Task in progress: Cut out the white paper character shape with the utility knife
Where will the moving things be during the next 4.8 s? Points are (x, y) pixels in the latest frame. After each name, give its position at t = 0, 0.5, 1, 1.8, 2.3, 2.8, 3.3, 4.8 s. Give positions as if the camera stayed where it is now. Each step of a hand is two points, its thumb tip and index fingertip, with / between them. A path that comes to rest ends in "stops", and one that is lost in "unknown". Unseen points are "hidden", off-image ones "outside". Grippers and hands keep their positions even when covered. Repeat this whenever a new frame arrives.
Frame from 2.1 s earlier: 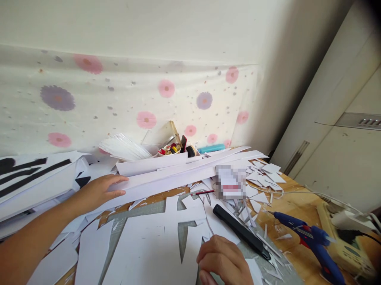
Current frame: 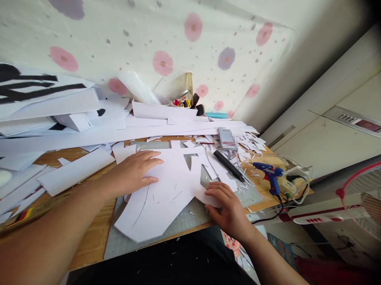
black utility knife: (229, 166) (228, 165) (250, 152) (226, 214) (219, 228) (213, 231) (216, 229) (218, 234)
left hand: (157, 177)/(162, 163) (146, 202)/(160, 166) (150, 203)/(162, 168) (161, 201)/(171, 172) (160, 199)/(170, 171) unknown
right hand: (209, 204)/(204, 196) (236, 171)/(234, 163) (235, 170)/(242, 162) (208, 211)/(209, 194) (191, 222)/(190, 212) (186, 227)/(180, 213) (187, 226)/(182, 211) (192, 224)/(182, 217)

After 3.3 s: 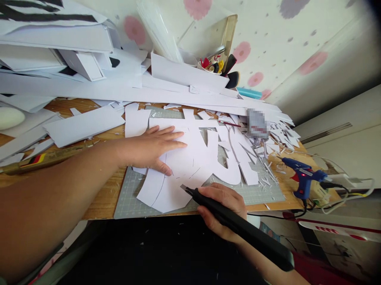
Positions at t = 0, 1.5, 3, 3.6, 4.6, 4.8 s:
white paper character cutout: (183, 161) (184, 160) (180, 159) (180, 159) (203, 131) (199, 127)
black utility knife: (237, 223) (239, 230) (269, 179) (276, 192) (288, 201) (253, 194)
left hand: (172, 173)/(184, 145) (173, 172)/(184, 144) (171, 186)/(188, 148) (165, 136)/(162, 122) (187, 131)/(187, 118) (184, 127)/(185, 113)
right hand: (200, 208)/(198, 193) (206, 209)/(198, 200) (250, 176)/(240, 174) (248, 177)/(244, 177) (257, 189)/(254, 180) (210, 192)/(218, 182)

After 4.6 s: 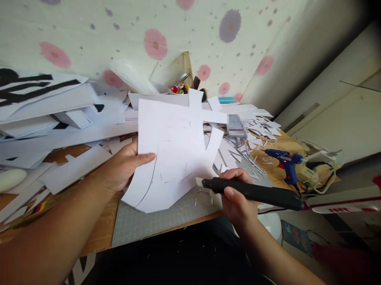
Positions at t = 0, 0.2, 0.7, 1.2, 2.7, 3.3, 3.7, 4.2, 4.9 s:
white paper character cutout: (176, 149) (171, 147) stops
black utility knife: (250, 192) (221, 193) (211, 192) (211, 194) (221, 189) (228, 186) (232, 181) (238, 174) (238, 161)
left hand: (159, 154)/(161, 142) (155, 151)/(159, 138) (158, 160)/(160, 143) (159, 161)/(161, 142) (157, 163)/(161, 142) stops
right hand: (225, 188)/(226, 180) (187, 201)/(195, 189) (178, 197)/(186, 189) (175, 200)/(183, 191) (186, 189)/(194, 185) (193, 185)/(200, 181) (198, 182)/(204, 178) (201, 178)/(208, 173) (204, 173)/(210, 166)

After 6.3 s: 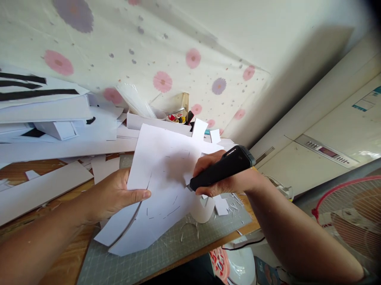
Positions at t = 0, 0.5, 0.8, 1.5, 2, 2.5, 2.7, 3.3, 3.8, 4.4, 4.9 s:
white paper character cutout: (166, 180) (165, 183) (165, 183) (167, 183) (166, 182) (166, 184) (166, 184) (165, 186) (165, 188) (166, 189) (160, 172)
black utility knife: (220, 169) (221, 157) (221, 151) (222, 176) (220, 172) (220, 166) (222, 161) (222, 145) (222, 132) (237, 119) (232, 177)
left hand: (152, 191)/(159, 179) (153, 191)/(159, 184) (154, 191)/(159, 181) (154, 189)/(158, 172) (155, 189)/(158, 175) (155, 192)/(158, 182) (154, 191)/(157, 183) (151, 197)/(158, 180) (151, 195)/(159, 184) (151, 195)/(158, 182) (152, 183)/(152, 176)
right hand: (196, 196)/(199, 186) (197, 182)/(200, 173) (196, 179)/(198, 168) (200, 202)/(203, 190) (199, 197)/(202, 186) (199, 194)/(201, 181) (200, 188)/(202, 177) (201, 174)/(202, 163) (199, 162)/(201, 151) (209, 143)/(211, 135) (209, 173)/(211, 159)

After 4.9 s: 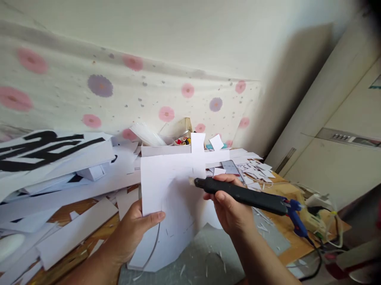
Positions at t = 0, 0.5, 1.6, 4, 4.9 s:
white paper character cutout: (174, 198) (169, 209) (169, 209) hidden (165, 199)
black utility knife: (239, 195) (223, 209) (232, 211) (258, 193) (216, 211)
left hand: (167, 211)/(167, 202) (156, 217)/(160, 200) (158, 211)/(159, 211) unknown
right hand: (215, 194)/(217, 179) (192, 211)/(195, 192) (186, 207)/(196, 191) (228, 183)/(225, 180) (177, 189)/(179, 178)

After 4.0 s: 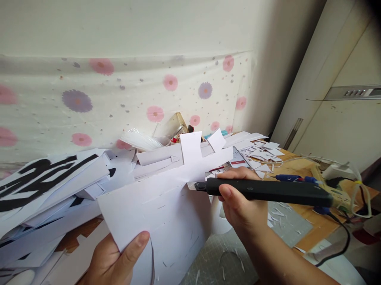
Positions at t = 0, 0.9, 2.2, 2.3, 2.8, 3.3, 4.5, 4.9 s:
black utility knife: (261, 191) (208, 227) (161, 256) (161, 256) (160, 260) (164, 262) (206, 238) (208, 239)
right hand: (221, 185)/(221, 179) (163, 204)/(162, 192) (140, 227)/(137, 215) (142, 228)/(136, 217) (148, 231)/(123, 229) (146, 234)/(125, 235) (148, 252)/(160, 216) (144, 249)/(156, 219)

